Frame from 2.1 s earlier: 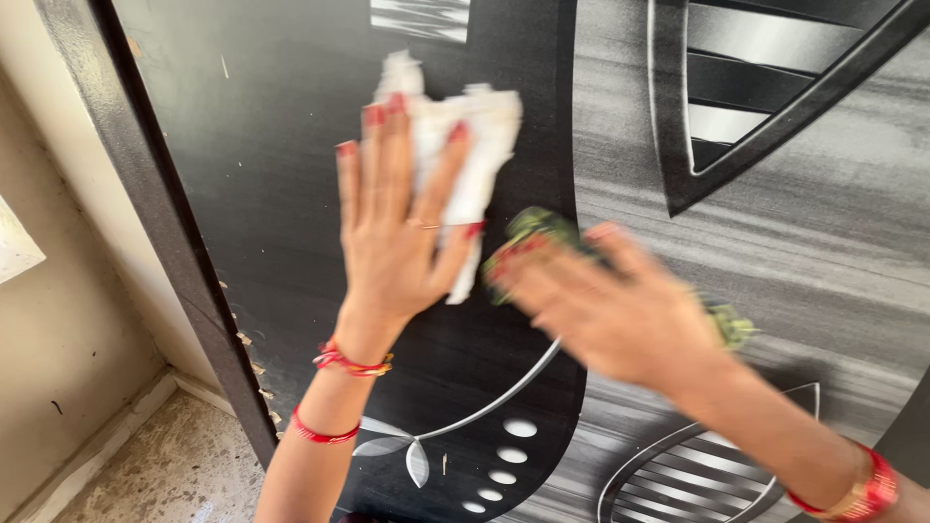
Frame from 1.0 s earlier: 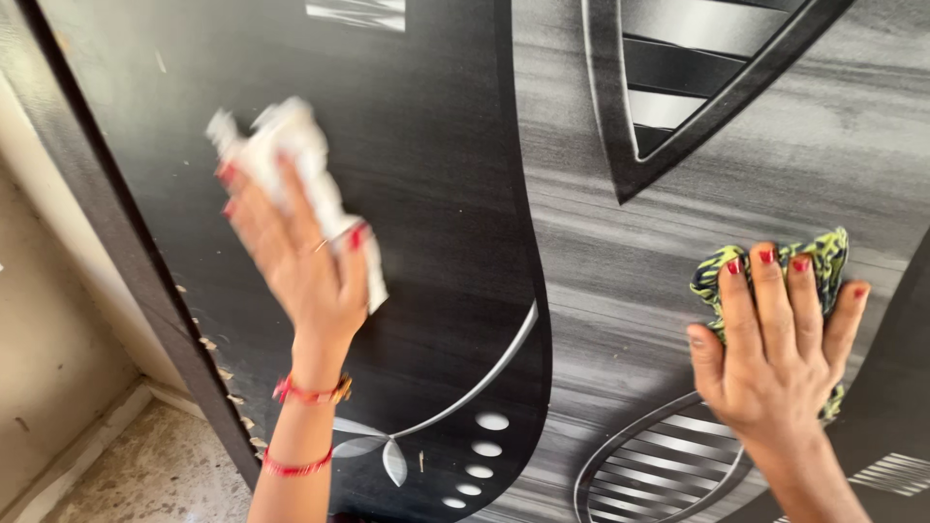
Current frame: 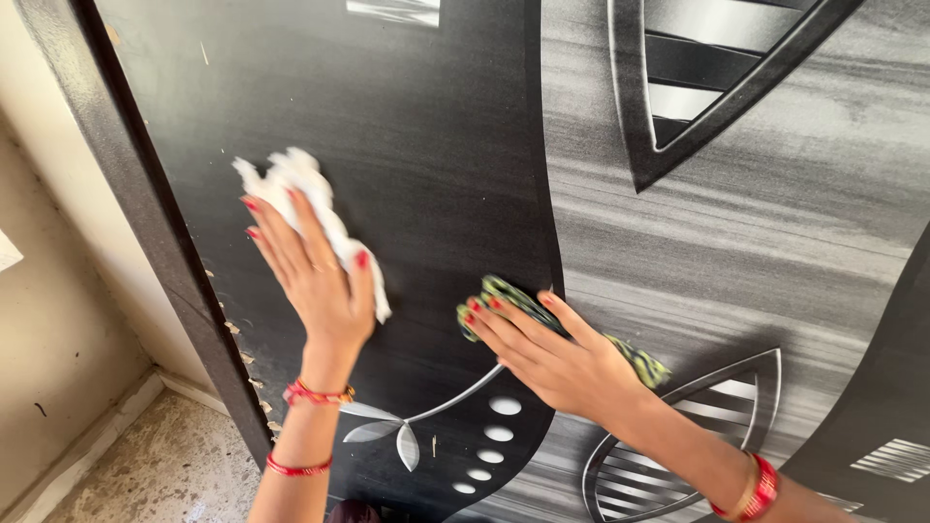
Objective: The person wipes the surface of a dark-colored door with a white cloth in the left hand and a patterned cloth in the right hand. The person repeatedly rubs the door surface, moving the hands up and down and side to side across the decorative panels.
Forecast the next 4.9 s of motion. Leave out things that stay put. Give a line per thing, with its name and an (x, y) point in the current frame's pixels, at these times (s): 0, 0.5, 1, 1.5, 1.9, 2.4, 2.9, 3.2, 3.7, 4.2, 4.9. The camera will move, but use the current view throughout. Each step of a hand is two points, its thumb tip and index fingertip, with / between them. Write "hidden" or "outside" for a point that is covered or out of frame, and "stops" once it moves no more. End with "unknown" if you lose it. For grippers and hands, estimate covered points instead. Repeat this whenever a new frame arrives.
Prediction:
white cloth: (310, 219) (565, 251) (374, 227) (427, 289) (275, 215) (531, 323) (449, 88) (629, 177) (348, 261) (481, 342) (607, 291)
green and black patterned cloth: (545, 325) (680, 266) (725, 287) (528, 161) (591, 284) (705, 296) (732, 282) (723, 298) (601, 336) (543, 206) (695, 340)
left hand: (362, 247)/(295, 192) (576, 297)/(580, 229) (421, 266)/(369, 202) (459, 328)/(428, 272) (330, 239)/(253, 188) (525, 358)/(544, 308) (482, 148)/(436, 46) (595, 244)/(636, 159) (395, 291)/(331, 238) (506, 378)/(491, 328) (600, 343)/(617, 282)
right hand: (496, 354)/(465, 312) (599, 285)/(619, 233) (643, 302)/(675, 241) (464, 215)/(441, 140) (541, 317)/(517, 267) (638, 316)/(649, 267) (653, 304)/(680, 241) (649, 318)/(678, 260) (550, 352)/(552, 302) (492, 250)/(467, 187) (628, 348)/(644, 307)

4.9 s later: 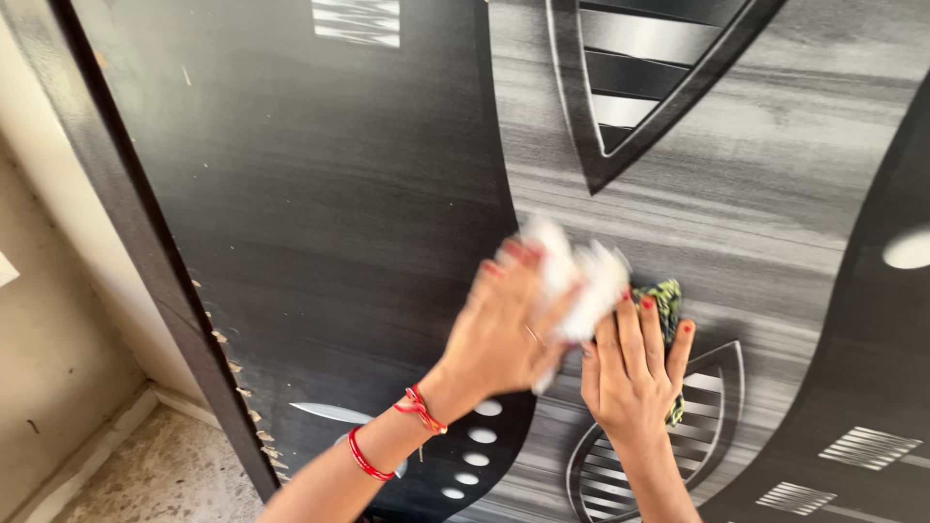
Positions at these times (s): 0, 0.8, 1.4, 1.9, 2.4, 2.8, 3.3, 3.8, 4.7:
white cloth: (567, 286) (756, 160) (432, 323) (452, 379) (449, 373) (640, 360) (526, 297) (537, 329) (853, 102)
green and black patterned cloth: (651, 331) (692, 328) (725, 414) (693, 146) (612, 365) (758, 390) (830, 420) (920, 131) outside
left hand: (562, 336)/(575, 278) (703, 248)/(765, 154) (472, 357)/(430, 307) (488, 402)/(451, 363) (480, 398)/(451, 355) (632, 402)/(652, 352) (564, 339)/(524, 275) (571, 366)/(540, 308) (843, 191)/(888, 57)
right hand: (590, 341)/(604, 301) (629, 336)/(667, 299) (666, 410)/(733, 392) (600, 171)/(639, 98) (569, 387)/(557, 342) (701, 393)/(740, 359) (759, 415)/(832, 392) (813, 177)/(878, 93) outside

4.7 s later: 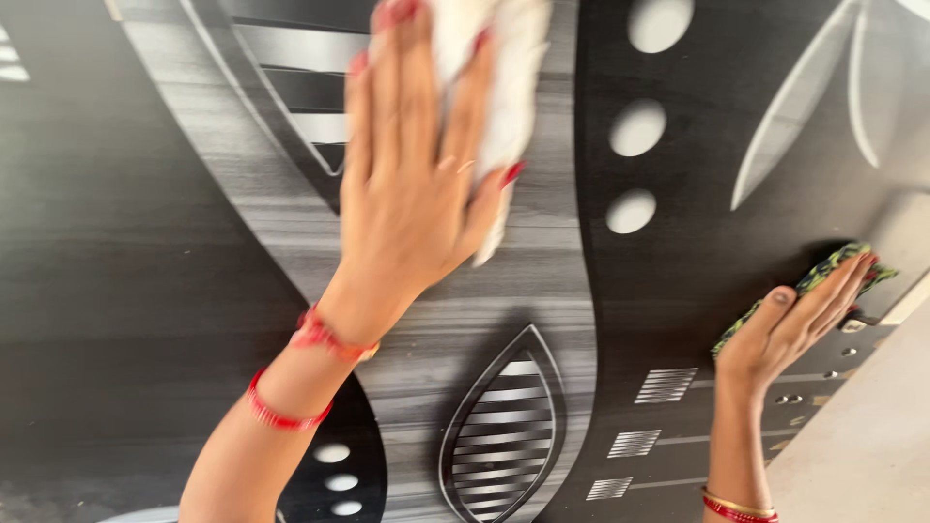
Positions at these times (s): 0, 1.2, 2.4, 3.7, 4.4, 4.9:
white cloth: (477, 94) (881, 198) (806, 301) (492, 357) (380, 356) (384, 360)
green and black patterned cloth: (814, 291) (812, 281) (856, 314) (757, 372) (789, 342) (584, 341)
left hand: (504, 169)/(480, 55) (823, 236)/(918, 178) (764, 344)/(831, 298) (502, 398)/(499, 345) (418, 394)/(386, 340) (410, 396)/(387, 342)
right hand: (783, 282)/(854, 245) (882, 197)/outside (867, 299)/(906, 272) (745, 359)/(794, 350) (767, 339)/(820, 321) (523, 358)/(568, 317)

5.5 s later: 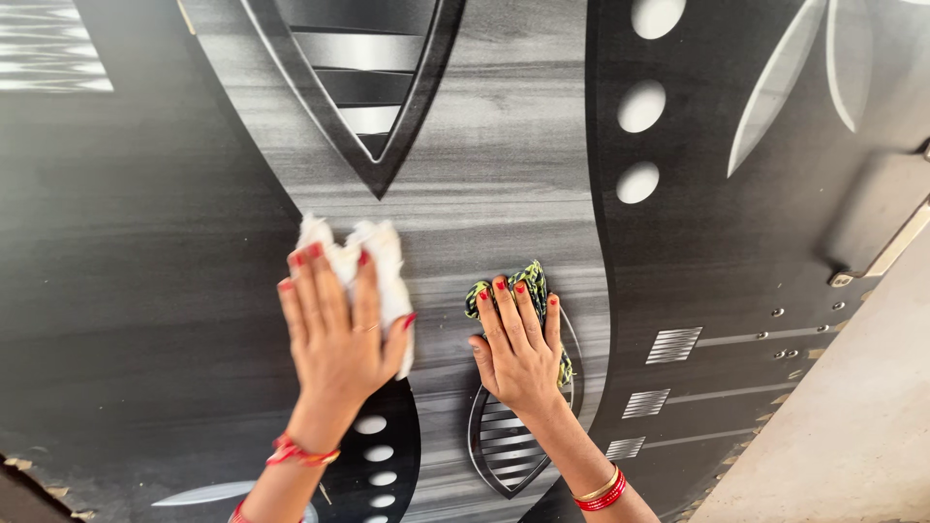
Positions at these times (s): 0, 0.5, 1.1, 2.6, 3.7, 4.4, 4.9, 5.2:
white cloth: (359, 279) (400, 336) (403, 347) (351, 323) (1, 315) (208, 135) outside (242, 314)
green and black patterned cloth: (520, 308) (696, 290) (511, 206) (478, 320) (500, 299) (457, 288) (447, 285) (419, 292)
left hand: (402, 310)/(364, 255) (426, 367)/(408, 316) (423, 380)/(415, 333) (398, 346)/(393, 300) (98, 314)/(1, 263) (263, 192)/(263, 115) outside (298, 332)/(266, 281)
right hand: (472, 335)/(482, 292) (657, 298)/(710, 267) (456, 244)/(469, 186) (437, 350)/(447, 303) (458, 329)/(465, 282) (409, 319)/(424, 269) (395, 318)/(418, 263) (371, 324)/(385, 271)

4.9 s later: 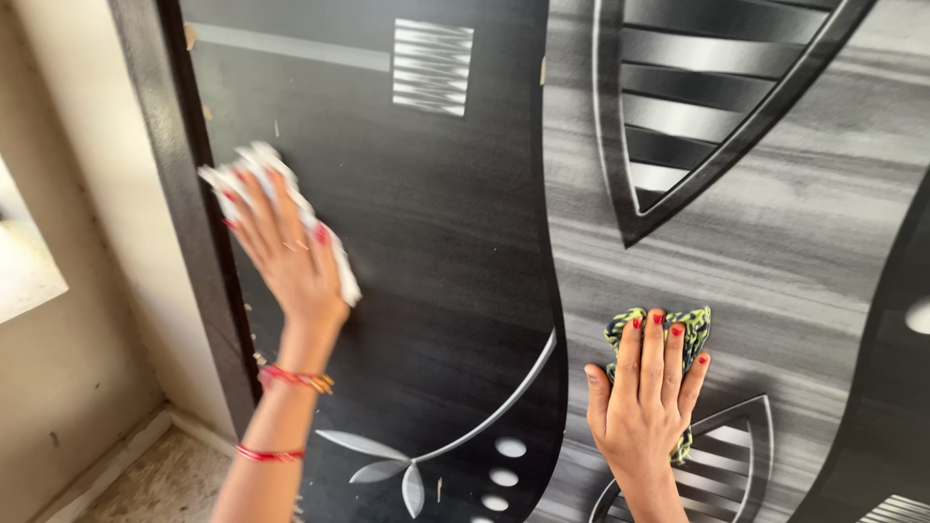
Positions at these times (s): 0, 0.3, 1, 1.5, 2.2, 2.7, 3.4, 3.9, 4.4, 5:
white cloth: (279, 215) (459, 301) (349, 209) (550, 381) (515, 406) (525, 411) (570, 171) (685, 406) (558, 183) (545, 409)
green and black patterned cloth: (658, 356) (625, 349) (710, 383) (785, 416) (465, 228) outside outside (745, 249) outside (675, 342)
left hand: (321, 226)/(274, 174) (494, 336)/(491, 282) (420, 241)/(384, 177) (561, 426)/(600, 396) (538, 441)/(564, 414) (553, 441)/(580, 409) (625, 219)/(619, 134) (730, 444)/(764, 382) (611, 239)/(587, 152) (580, 449)/(576, 398)
right hand: (590, 364)/(633, 321) (565, 359)/(596, 315) (633, 388)/(681, 340) (702, 411)/(764, 372) (422, 272)/(395, 208) outside outside (689, 287)/(684, 220) outside (619, 349)/(629, 302)

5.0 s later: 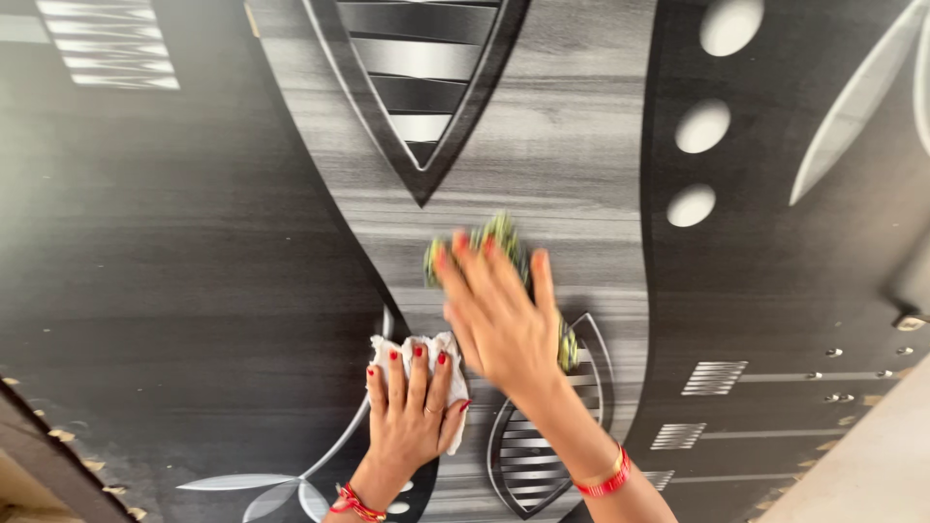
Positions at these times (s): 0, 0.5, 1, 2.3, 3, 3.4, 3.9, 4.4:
white cloth: (418, 378) (324, 382) (424, 321) (58, 329) (406, 376) (294, 199) (526, 368) (378, 381)
green and black patterned cloth: (494, 279) (420, 334) (580, 328) (249, 236) (502, 283) (639, 316) (671, 344) (513, 358)
left hand: (461, 400)/(442, 357) (369, 397)/(337, 356) (463, 347)/(460, 297) (120, 329)/(33, 290) (426, 403)/(454, 372) (363, 243)/(338, 174) (540, 411)/(561, 366) (426, 401)/(395, 360)
right hand: (449, 302)/(442, 255) (387, 364)/(349, 331) (537, 341)/(563, 302) (217, 305)/(153, 245) (455, 307)/(457, 261) (593, 337)/(626, 291) (633, 360)/(670, 320) (454, 377)/(471, 327)

